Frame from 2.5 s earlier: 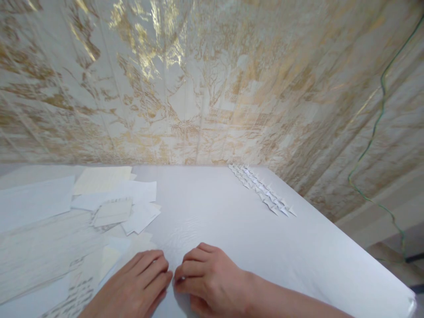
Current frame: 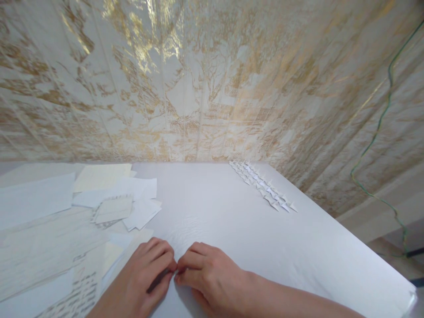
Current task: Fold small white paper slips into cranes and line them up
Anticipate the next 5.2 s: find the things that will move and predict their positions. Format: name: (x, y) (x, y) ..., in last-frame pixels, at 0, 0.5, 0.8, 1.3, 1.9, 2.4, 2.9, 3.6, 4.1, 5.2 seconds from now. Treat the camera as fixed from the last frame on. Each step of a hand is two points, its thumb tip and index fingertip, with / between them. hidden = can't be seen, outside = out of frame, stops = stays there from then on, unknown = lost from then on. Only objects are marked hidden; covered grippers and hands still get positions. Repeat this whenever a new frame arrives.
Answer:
small folded white paper slip: (176, 274) (176, 270) (178, 275) (178, 274) (177, 268) (166, 253) (166, 247) (169, 261) (166, 265) (164, 254)
right hand: (187, 285)/(180, 291) (185, 284)/(178, 289) (189, 285)/(183, 291) (188, 280)/(183, 289) (174, 279)/(176, 268) (170, 255)/(169, 261) (173, 245)/(173, 252) (171, 257)/(173, 256) (168, 255)/(174, 259) (171, 251)/(160, 248)

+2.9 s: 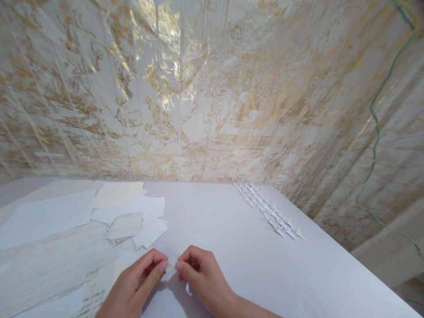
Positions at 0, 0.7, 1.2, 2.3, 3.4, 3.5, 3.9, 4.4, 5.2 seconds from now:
small folded white paper slip: (171, 269) (173, 284) (170, 288) (170, 276) (169, 269) (169, 270) (169, 271) (166, 274) (166, 274)
left hand: (168, 261)/(167, 278) (174, 275)/(170, 291) (172, 272)/(166, 290) (170, 264)/(165, 276) (166, 269)/(170, 260) (169, 271)/(172, 262) (170, 270)/(171, 265) (172, 268)/(167, 278) (173, 271)/(169, 279)
right hand: (178, 268)/(177, 275) (175, 280)/(178, 278) (173, 278)/(179, 282) (176, 273)/(166, 269) (177, 271)/(173, 270) (179, 268)/(173, 271) (178, 267)/(175, 271) (177, 275)/(169, 273) (169, 275)/(173, 274)

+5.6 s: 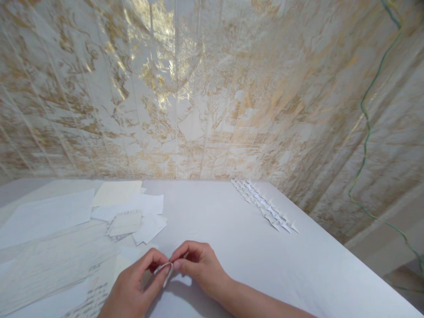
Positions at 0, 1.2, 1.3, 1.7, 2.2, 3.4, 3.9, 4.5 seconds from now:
left hand: (171, 264)/(166, 274) (169, 261)/(166, 265) (169, 261)/(165, 266) (166, 272)/(164, 267) (174, 266)/(168, 264) (173, 261)/(171, 262) (173, 261)/(170, 263) (180, 266)/(171, 272)
right hand: (170, 266)/(172, 266) (167, 268)/(169, 264) (168, 266)/(168, 262) (163, 278)/(165, 264) (175, 267)/(174, 273) (170, 262)/(176, 261) (172, 264)/(169, 265) (173, 266)/(173, 270)

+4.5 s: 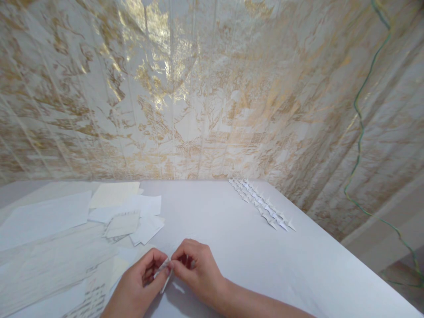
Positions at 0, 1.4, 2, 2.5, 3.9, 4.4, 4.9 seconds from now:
small folded white paper slip: (165, 270) (165, 272) (169, 262) (166, 264) (166, 269) (172, 262) (167, 265)
left hand: (177, 266)/(168, 272) (180, 270)/(174, 274) (172, 258)/(169, 272) (169, 257)/(169, 270) (177, 262)/(179, 277) (176, 263)/(180, 271) (168, 274)/(164, 275)
right hand: (171, 266)/(170, 270) (176, 272)/(167, 278) (177, 261)/(170, 259) (169, 256)/(172, 263) (173, 256)/(181, 266) (180, 244)/(185, 259) (173, 252)/(174, 254)

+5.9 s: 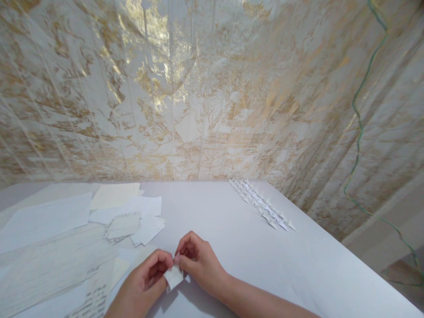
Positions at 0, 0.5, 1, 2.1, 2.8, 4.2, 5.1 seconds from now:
small folded white paper slip: (174, 276) (164, 267) (166, 269) (163, 265) (167, 270) (170, 267) (172, 262)
left hand: (174, 274)/(170, 271) (168, 257)/(160, 264) (172, 260)/(167, 267) unknown
right hand: (171, 262)/(179, 254) (168, 264)/(171, 263) (163, 266)/(171, 266) (170, 266)/(166, 268) (174, 276)/(173, 271) (171, 272)/(170, 271) (174, 262)/(167, 261)

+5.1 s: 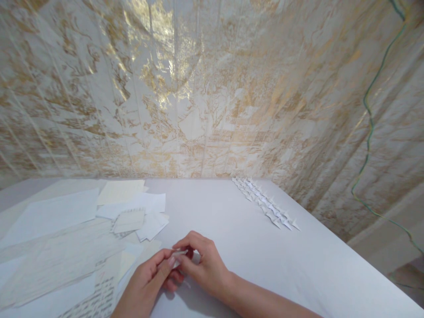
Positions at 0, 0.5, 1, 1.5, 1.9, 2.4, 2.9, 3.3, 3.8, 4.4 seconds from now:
left hand: (179, 254)/(185, 259) (174, 252)/(178, 257) (177, 250)/(176, 260) (180, 252)/(179, 264) (179, 255)/(180, 266) (182, 257)/(183, 274) (186, 260)/(180, 276) (182, 256)/(181, 269) (178, 251)/(177, 254) (172, 251)/(172, 247)
right hand: (179, 257)/(172, 256) (177, 252)/(180, 255) (178, 247)/(179, 254) (178, 244)/(185, 254) (172, 255)/(181, 254) (177, 248)/(186, 256) (175, 249)/(185, 257) (178, 246)/(184, 253) (178, 248)/(177, 256) (179, 248)/(177, 248)

